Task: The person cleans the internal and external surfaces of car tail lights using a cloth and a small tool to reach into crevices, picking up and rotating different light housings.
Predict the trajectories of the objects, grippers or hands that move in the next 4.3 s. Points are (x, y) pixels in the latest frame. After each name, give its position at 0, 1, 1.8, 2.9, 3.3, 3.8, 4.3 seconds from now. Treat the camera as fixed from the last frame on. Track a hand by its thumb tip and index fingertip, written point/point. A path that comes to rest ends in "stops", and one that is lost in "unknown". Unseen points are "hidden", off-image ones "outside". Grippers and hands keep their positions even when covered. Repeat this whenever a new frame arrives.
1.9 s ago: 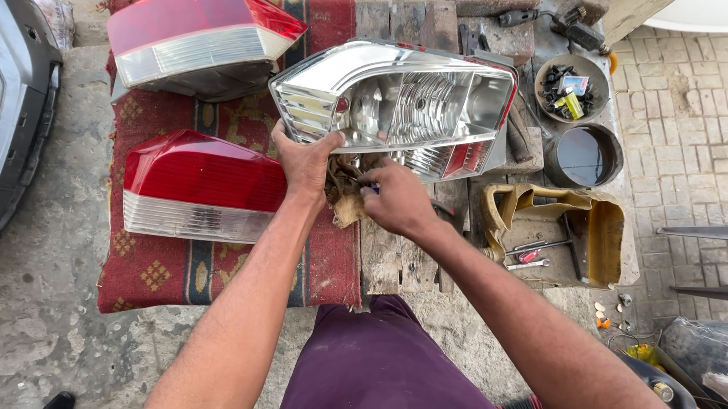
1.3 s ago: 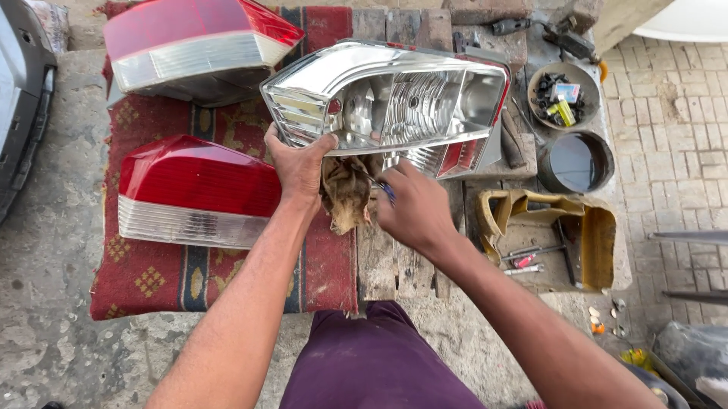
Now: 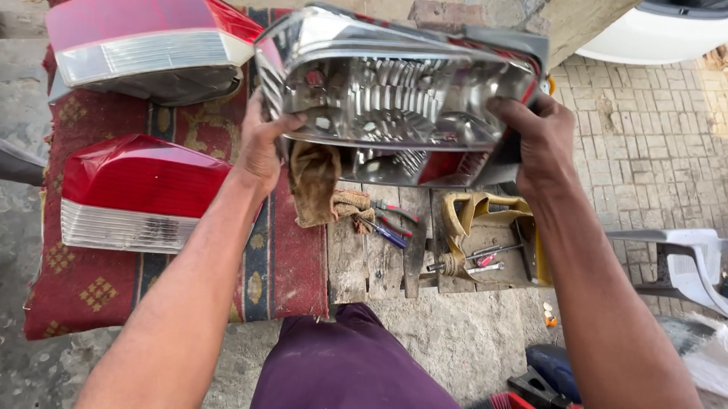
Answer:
chrome tail light reflector housing: (396, 100) (453, 103) (416, 119) (363, 137) (359, 148) (337, 142) (340, 146)
brown cleaning cloth: (316, 182) (350, 216) stops
left hand: (305, 118)/(274, 82) (236, 129)/(261, 151) (212, 122)/(254, 130) (271, 120)/(276, 121) (258, 126)/(278, 148) (250, 127)/(259, 150) (255, 125)/(259, 144)
right hand: (491, 112)/(502, 107) (521, 156)/(546, 149) (485, 173)/(511, 142) (447, 158)/(448, 161) (440, 163)/(441, 170) (441, 153)/(433, 172) (434, 162)/(429, 176)

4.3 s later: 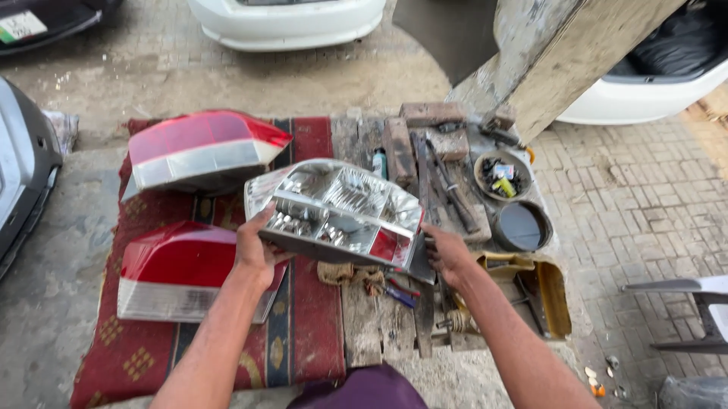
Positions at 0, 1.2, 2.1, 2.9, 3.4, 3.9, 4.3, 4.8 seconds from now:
chrome tail light reflector housing: (339, 214) (291, 189) (277, 190) (305, 165) (324, 182) stops
brown cleaning cloth: (348, 275) (343, 272) (356, 268) (372, 237) (361, 233) (370, 193) (364, 192) (364, 192)
left hand: (270, 202)/(273, 217) (242, 198)/(225, 186) (219, 216)/(208, 201) (294, 172)/(262, 138) (319, 189)/(295, 148) (307, 198)/(303, 150) stops
right hand: (418, 221)/(418, 233) (376, 276)/(375, 266) (379, 283)/(383, 272) (398, 214)/(394, 211) (366, 218)/(352, 211) (353, 231)/(356, 208) (354, 221)/(356, 188) (351, 231)/(344, 203)

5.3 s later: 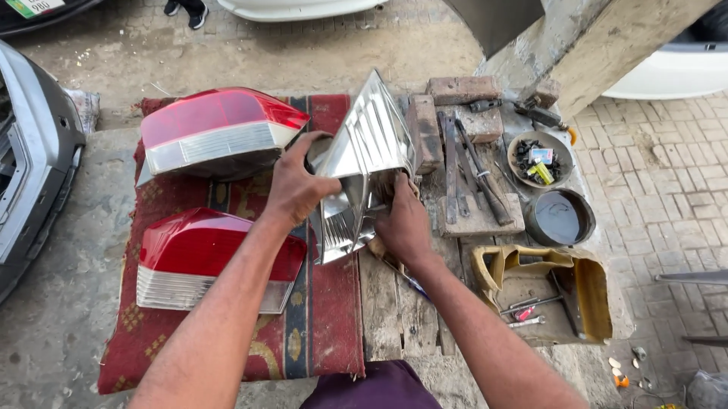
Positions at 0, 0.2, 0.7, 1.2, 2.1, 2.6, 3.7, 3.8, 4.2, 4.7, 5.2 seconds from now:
chrome tail light reflector housing: (362, 168) (347, 168) (352, 169) (350, 169) (348, 168) (351, 162) (352, 154) (393, 128) (339, 173) (388, 216) (348, 206)
brown cleaning cloth: (398, 187) (398, 261) (409, 232) (389, 186) (404, 268) (428, 271) (413, 270) (411, 270) (397, 278) (457, 268) (429, 207)
left hand: (339, 189)/(333, 137) (323, 181)/(316, 137) (326, 181)/(319, 135) (328, 188)/(322, 139) (319, 183)/(318, 132) (267, 197)/(282, 162) (301, 181)/(349, 166) (271, 187)/(305, 188) (279, 175)/(305, 181) (380, 244)/(382, 182) (330, 209)/(310, 177)
right hand: (384, 216)/(400, 178) (415, 252)/(418, 246) (422, 216)/(410, 201) (368, 215)/(379, 175) (417, 262)/(416, 255) (418, 252)/(436, 195) (375, 228)/(405, 161) (399, 215)/(446, 148) (385, 253)/(399, 175) (408, 238)/(386, 182) (424, 211)/(465, 169)

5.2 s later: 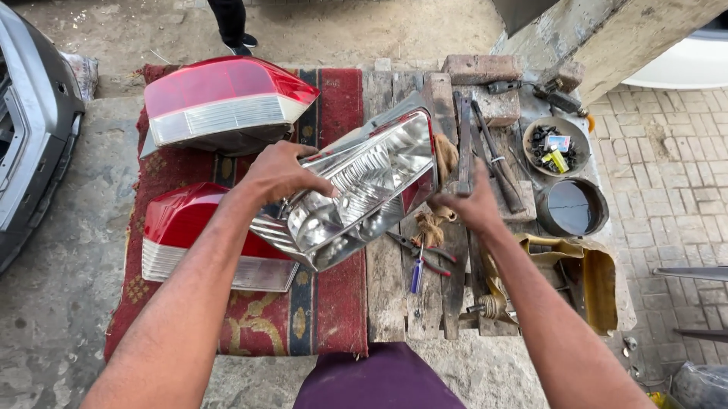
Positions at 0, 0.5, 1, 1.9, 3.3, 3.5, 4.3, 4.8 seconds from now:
chrome tail light reflector housing: (355, 187) (335, 208) (343, 207) (334, 205) (340, 204) stops
brown cleaning cloth: (438, 193) (470, 213) (432, 230) (410, 177) (408, 191) (402, 198) (400, 213) (400, 203)
left hand: (337, 190)/(316, 155) (313, 204)/(296, 177) (332, 214)/(304, 190) (333, 206)/(309, 184) (335, 205)/(313, 178) (333, 203)/(311, 178) (338, 207)/(317, 180) (338, 207)/(315, 178)
right hand: (433, 197)/(478, 155) (481, 200)/(487, 196) (429, 236)/(429, 208) (399, 222)/(390, 182) (404, 218)/(391, 187) (406, 225)/(395, 198) (390, 217)/(394, 223) (395, 224)/(397, 210)

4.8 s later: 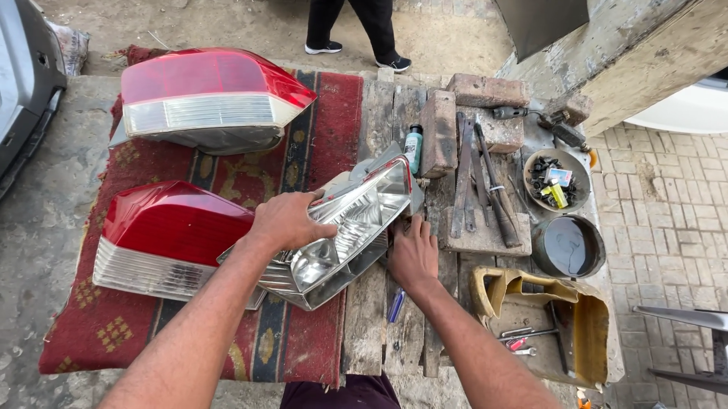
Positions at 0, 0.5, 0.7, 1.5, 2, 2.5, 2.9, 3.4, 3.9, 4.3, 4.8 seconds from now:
chrome tail light reflector housing: (341, 229) (344, 233) (349, 239) (348, 244) (357, 231) (360, 225) (359, 216) (360, 161) (383, 173) (362, 184) (347, 157)
brown cleaning cloth: (404, 225) (412, 258) (402, 271) (408, 238) (436, 218) (436, 184) (425, 192) (443, 258) (420, 198) (446, 223) (424, 240)
left hand: (343, 228)/(320, 193) (347, 225)/(315, 193) (356, 234)/(315, 189) (340, 248)/(343, 187) (351, 236)/(346, 173) (352, 232)/(349, 169) (343, 230)/(340, 166) (327, 184)/(311, 115) (361, 205)/(347, 125) (355, 202)/(336, 131) (325, 177)/(307, 112)
right hand: (397, 247)/(399, 231) (414, 243)/(411, 231) (402, 256)/(396, 245) (407, 263)/(412, 238) (443, 216)/(444, 213) (409, 237)/(417, 199) (410, 220)/(420, 197) (443, 242)/(446, 241) (390, 236)/(389, 214) (488, 187)/(477, 182) (463, 213)/(455, 210)

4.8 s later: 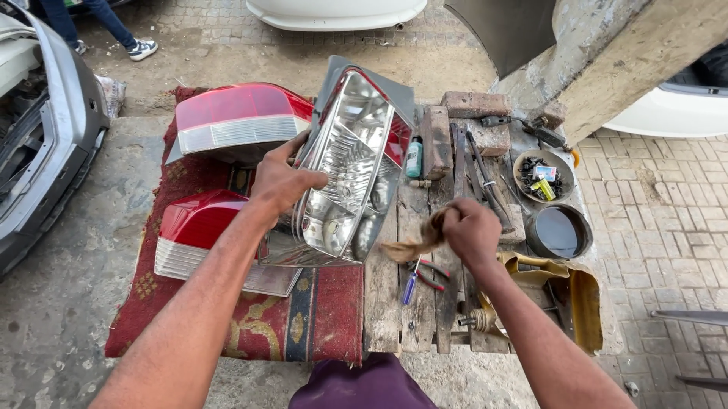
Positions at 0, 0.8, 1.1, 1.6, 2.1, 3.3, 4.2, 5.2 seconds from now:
chrome tail light reflector housing: (347, 165) (355, 183) (368, 194) (358, 199) (362, 201) (372, 161) (379, 159) (365, 165)
brown cleaning cloth: (421, 239) (464, 192) (420, 178) (403, 190) (413, 188) (387, 226) (398, 222) (411, 238)
left hand: (330, 180)/(313, 133) (323, 210)/(324, 148) (340, 214)/(344, 157) (328, 213)/(340, 162) (339, 216)/(353, 165) (361, 186)/(337, 132) (359, 183)/(341, 130) (343, 188)/(322, 142)
right hand: (453, 212)/(446, 210) (479, 180)/(481, 176) (378, 226)/(379, 164) (396, 219)/(399, 212) (412, 224)/(402, 178) (393, 237)/(393, 199) (404, 236)/(404, 218) (398, 284)/(380, 248)

